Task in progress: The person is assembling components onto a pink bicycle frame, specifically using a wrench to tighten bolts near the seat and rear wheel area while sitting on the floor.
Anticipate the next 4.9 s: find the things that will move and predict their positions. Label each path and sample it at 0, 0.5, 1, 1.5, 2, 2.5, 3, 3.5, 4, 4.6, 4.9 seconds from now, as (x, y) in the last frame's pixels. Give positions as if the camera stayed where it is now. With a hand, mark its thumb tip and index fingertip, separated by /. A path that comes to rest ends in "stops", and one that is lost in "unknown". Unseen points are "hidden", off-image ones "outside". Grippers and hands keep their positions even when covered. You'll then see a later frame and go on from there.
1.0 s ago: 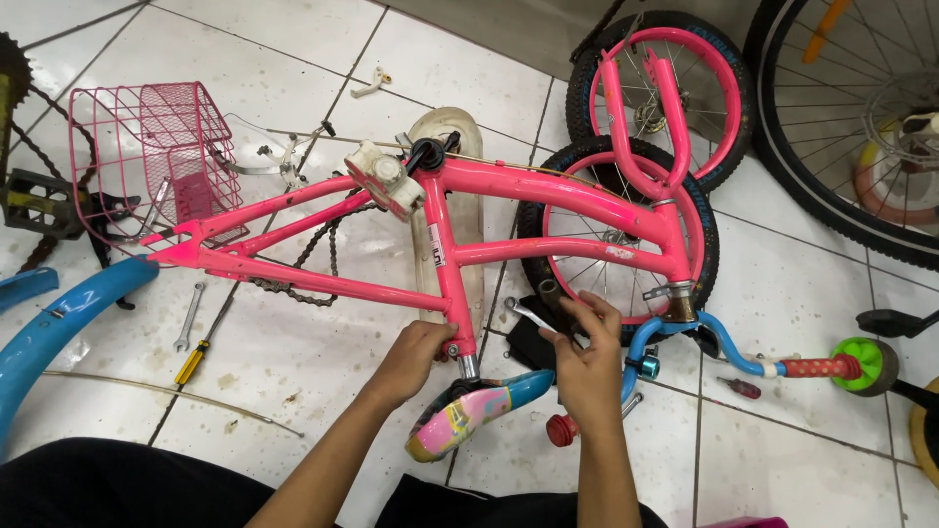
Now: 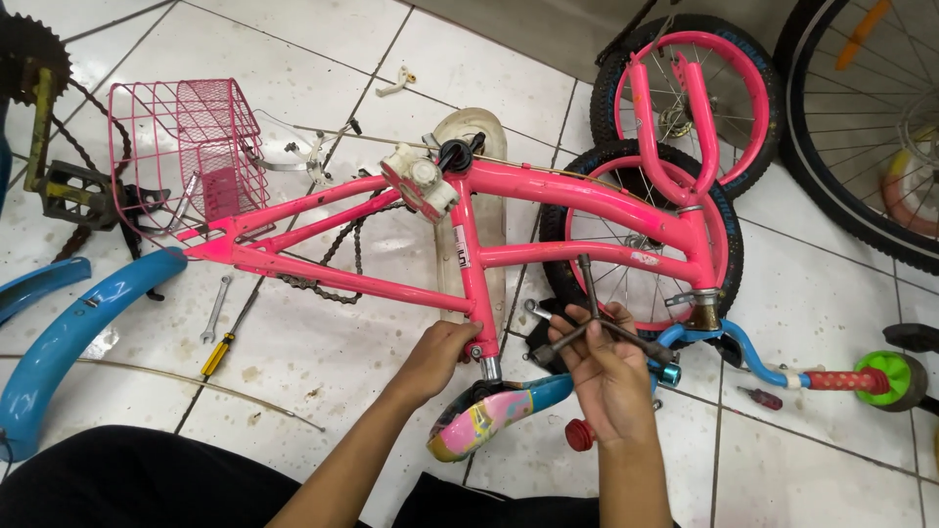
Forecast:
dark metal three-way socket wrench: (594, 323) (523, 353) (500, 370) (469, 380) (468, 360) (454, 336) (488, 339) (483, 375) (486, 337) (503, 349) (489, 353)
left hand: (473, 325)/(472, 360) (468, 326)/(469, 358) (477, 337)/(473, 367) (478, 334)/(474, 363) (481, 329)/(481, 360) (482, 316)/(487, 348) (480, 313)/(481, 363) stops
right hand: (596, 329)/(609, 303) (500, 353)/(503, 330) (494, 378)/(467, 357) (480, 398)/(495, 364) (484, 392)/(503, 373) (472, 362)/(432, 326) (559, 409)/(486, 354) (514, 354)/(507, 350) (477, 359)/(444, 297) (534, 351)/(537, 349) (483, 372)/(478, 301)

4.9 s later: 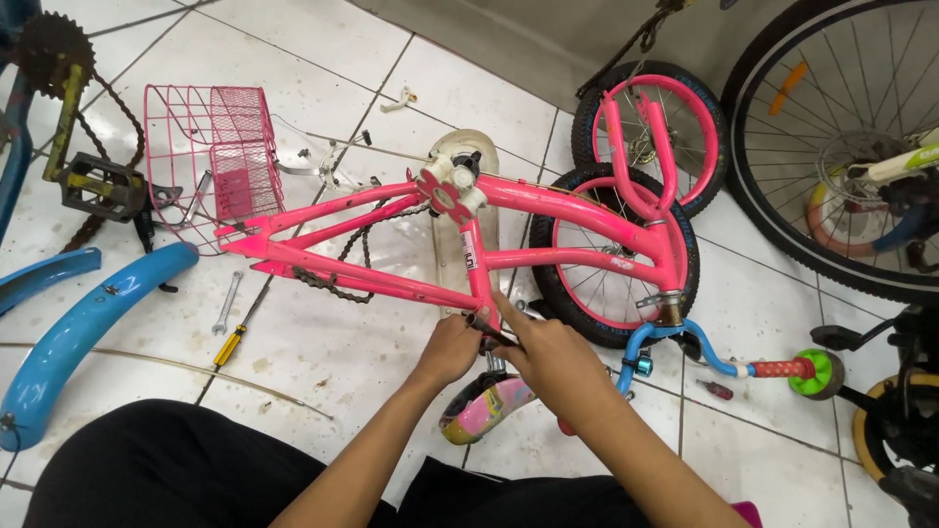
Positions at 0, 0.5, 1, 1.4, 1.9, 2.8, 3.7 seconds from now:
dark metal three-way socket wrench: (503, 339) (507, 368) (519, 351) (498, 361) (492, 326) (537, 340) (511, 343)
right hand: (500, 355)/(494, 293) (485, 336)/(469, 325) (530, 338)/(510, 320) (522, 335)/(515, 336) (497, 349)/(498, 278) (521, 335)/(512, 346) (515, 346)/(515, 346)

